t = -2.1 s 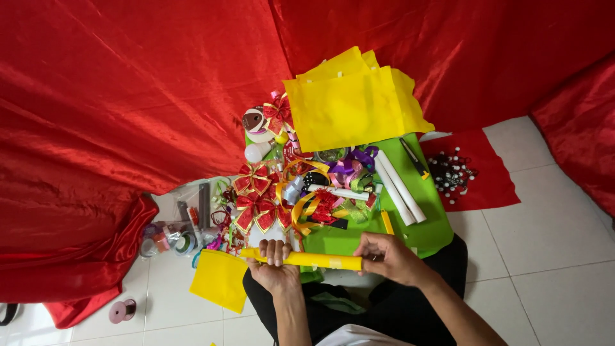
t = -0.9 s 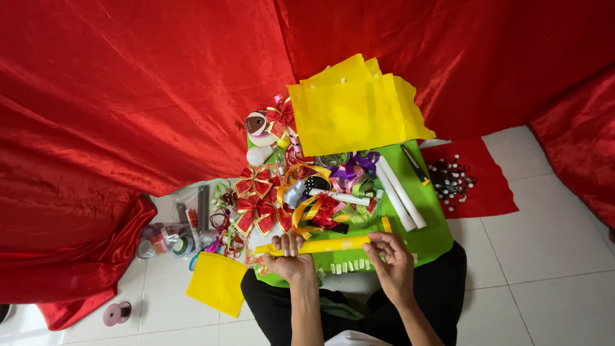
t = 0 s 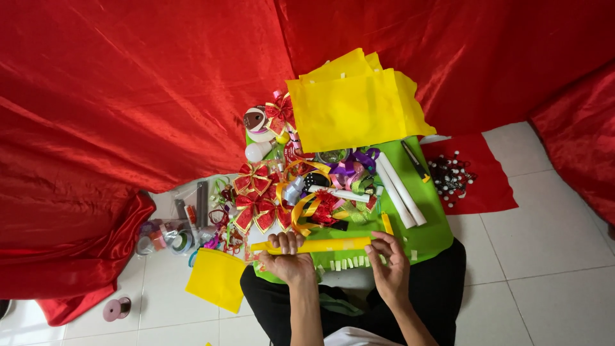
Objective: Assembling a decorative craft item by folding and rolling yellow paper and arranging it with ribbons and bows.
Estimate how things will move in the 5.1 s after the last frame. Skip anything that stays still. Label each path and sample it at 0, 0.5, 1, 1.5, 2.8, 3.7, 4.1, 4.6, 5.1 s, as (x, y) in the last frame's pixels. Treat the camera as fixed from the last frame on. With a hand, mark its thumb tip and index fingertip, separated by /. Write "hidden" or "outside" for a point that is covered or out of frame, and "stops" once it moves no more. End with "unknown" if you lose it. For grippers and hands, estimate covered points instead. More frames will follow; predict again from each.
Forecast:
rolled yellow paper tube: (313, 246) (315, 248) (312, 239) (339, 248) (355, 268) stops
left hand: (266, 246)/(277, 246) (269, 245)/(281, 248) (271, 249)/(299, 215) (354, 266)/(351, 263) (370, 276)/(365, 268) (372, 270)/(364, 274) stops
right hand: (368, 249)/(373, 236) (352, 251)/(353, 239) (364, 253)/(361, 240) (374, 261)/(370, 252) (371, 267)/(361, 250) (365, 255)/(367, 252) (368, 255)/(367, 243) (366, 249)/(365, 245) (365, 249)/(364, 243)

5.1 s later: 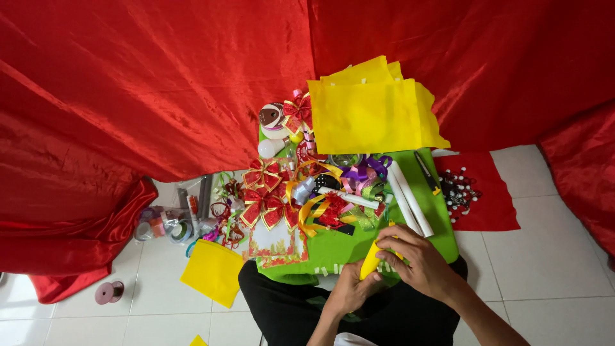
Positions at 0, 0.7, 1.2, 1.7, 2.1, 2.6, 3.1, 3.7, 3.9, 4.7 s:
rolled yellow paper tube: (366, 271) (367, 271) (365, 271) (364, 270) (362, 266) (362, 263) (320, 248) (292, 250) stops
left hand: (382, 274)/(370, 280) (380, 272)/(372, 280) (377, 268)/(368, 280) (376, 266)/(368, 280) (373, 262)/(366, 276) (372, 260)/(365, 273) (310, 228)/(330, 235) (279, 229)/(296, 233) stops
right hand: (379, 255)/(377, 248) (380, 252)/(380, 240) (375, 242)/(375, 243) (375, 241)/(374, 240) (369, 246)/(371, 239) (373, 240)/(369, 227) (379, 204)/(374, 193) (360, 205)/(360, 198) (356, 206)/(342, 188) (360, 198)/(358, 191)

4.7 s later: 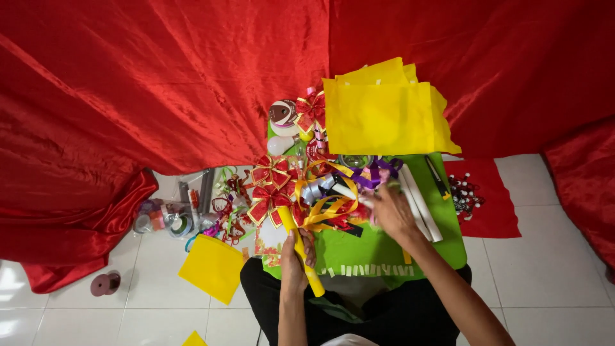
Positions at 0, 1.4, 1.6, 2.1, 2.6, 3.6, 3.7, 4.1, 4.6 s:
rolled yellow paper tube: (301, 250) (301, 254) (300, 253) (302, 252) (298, 229) (320, 213) (314, 214) (292, 205) (275, 194)
orange glitter ribbon: hidden hidden hidden (383, 149) (387, 144) (362, 203) (366, 201) (362, 195) (361, 185)
left hand: (290, 231)/(307, 234) (291, 234)/(307, 238) (291, 234)/(306, 237) (293, 233)/(309, 237) (302, 212)/(310, 212) (347, 218)/(341, 215) (341, 218)/(337, 215) (318, 209)/(313, 205) (298, 194)/(292, 194)
right hand: (370, 200)/(368, 192) (370, 183)/(373, 178) (375, 172)/(375, 172) (399, 139)/(399, 138) (396, 138)/(391, 128) (387, 187)/(374, 169) (395, 182)/(385, 165) (423, 184)/(421, 176) (426, 177)/(423, 170)

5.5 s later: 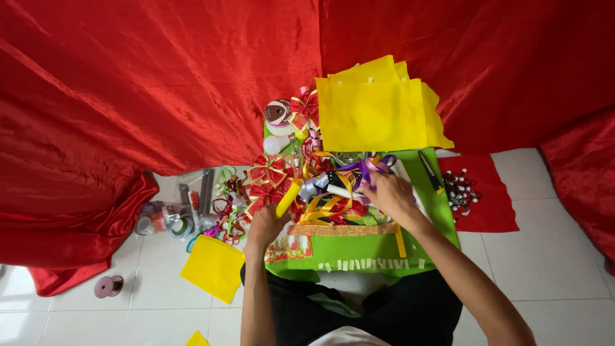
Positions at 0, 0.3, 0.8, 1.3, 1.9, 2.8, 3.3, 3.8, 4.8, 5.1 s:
rolled yellow paper tube: (280, 211) (280, 211) (283, 197) (319, 177) (300, 173) (261, 172) (262, 173) (266, 170) (282, 173) (284, 173)
pale pink glitter ribbon: (372, 182) (373, 178) (380, 133) (357, 193) (345, 187) (290, 177) (293, 176) (298, 174) (314, 184) (315, 187)
pink satin ribbon: (389, 206) (389, 206) (389, 206) (389, 206) (389, 206) (387, 146) (408, 151) (380, 199) (370, 215) (370, 215)
purple satin ribbon: (369, 167) (369, 167) (369, 167) (369, 167) (369, 167) (369, 167) (369, 167) (369, 167) (354, 158) (370, 145)
left hand: (296, 219)/(288, 216) (294, 215)/(288, 208) (301, 196)/(297, 190) (350, 185)/(352, 173) (324, 182)/(323, 181) (283, 173)/(282, 172) (284, 174)/(283, 171) (289, 173)/(287, 168) (306, 175)/(304, 172) (307, 174)/(306, 170)
right hand: (363, 191)/(373, 194) (373, 181)/(374, 186) (398, 132)/(393, 116) (363, 179)/(349, 155) (363, 188)/(349, 166) (400, 135)/(401, 130) (412, 140)/(409, 131) (396, 189)/(385, 189) (359, 155)/(357, 153) (372, 144)/(370, 134)

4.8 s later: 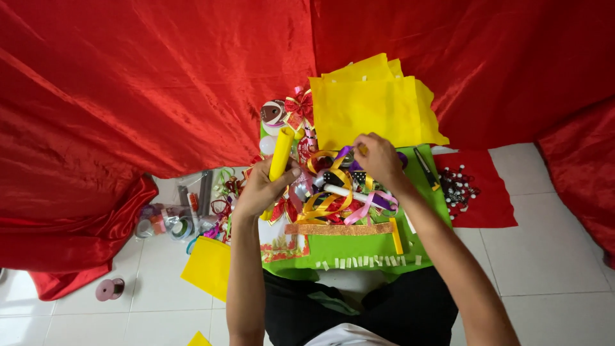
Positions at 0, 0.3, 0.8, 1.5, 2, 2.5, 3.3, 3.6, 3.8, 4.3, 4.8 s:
rolled yellow paper tube: (277, 171) (278, 171) (302, 171) (291, 163) (294, 159) (272, 152) (293, 150) (316, 157) (313, 153) (312, 154) (323, 160)
pale pink glitter ribbon: (303, 179) (303, 182) (321, 180) (320, 176) (320, 181) (330, 185) stops
purple satin ribbon: (346, 154) (358, 137) (366, 123) (355, 146) (332, 158) (307, 149) (317, 154) (330, 183) (328, 176) (319, 180) (350, 181)
golden yellow satin ribbon: (330, 168) (330, 168) (330, 168) (330, 168) (330, 168) (365, 181) (393, 123) (345, 165) (327, 169) (333, 173) (334, 184)
green glitter ribbon: hidden hidden hidden hidden hidden hidden hidden hidden hidden (388, 176) (395, 124)
left hand: (300, 172)/(298, 169) (301, 172)/(301, 168) (325, 175)/(324, 169) (311, 163)/(305, 160) (321, 162)/(318, 159) (293, 150)/(291, 148) (313, 150)/(309, 146) (349, 166)/(340, 145) (338, 153)/(333, 148) (338, 155)/(332, 147) (333, 173)/(335, 150)
right hand: (354, 152)/(353, 150) (366, 140)/(364, 130) (377, 120)/(374, 111) (363, 144)/(356, 144) (351, 163)/(346, 159) (354, 162)/(355, 160) (394, 109)/(400, 99) (344, 152)/(337, 145) (358, 158)/(343, 147) (395, 166)/(397, 164) (403, 104)/(405, 101)

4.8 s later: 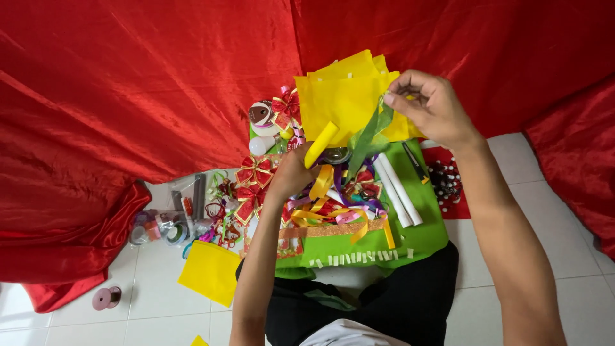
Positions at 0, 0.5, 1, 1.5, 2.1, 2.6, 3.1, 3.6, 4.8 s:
rolled yellow paper tube: (311, 159) (309, 154) (345, 167) (344, 173) (340, 173) (332, 173) (331, 158) (317, 168) (311, 248)
golden yellow satin ribbon: (322, 183) (318, 195) stops
green glitter ribbon: (378, 120) (386, 72) (411, 66) (414, 55) (469, 56) (490, 68) (388, 103) (379, 129) (368, 308)
left hand: (322, 172)/(323, 148) (332, 156)/(328, 142) (348, 171)/(350, 164) (356, 186)/(351, 157) (353, 180)/(347, 179) (347, 180)/(335, 182) (351, 149)/(354, 136) (348, 190)/(352, 172) (338, 271)/(335, 273)
right hand: (385, 100)/(387, 97) (395, 61)/(394, 61) (424, 54)/(423, 63) (429, 44)/(427, 56) (491, 30)/(486, 33) (546, 13)/(543, 11) (389, 92)/(389, 85) (390, 120)/(383, 113) (407, 302)/(417, 244)

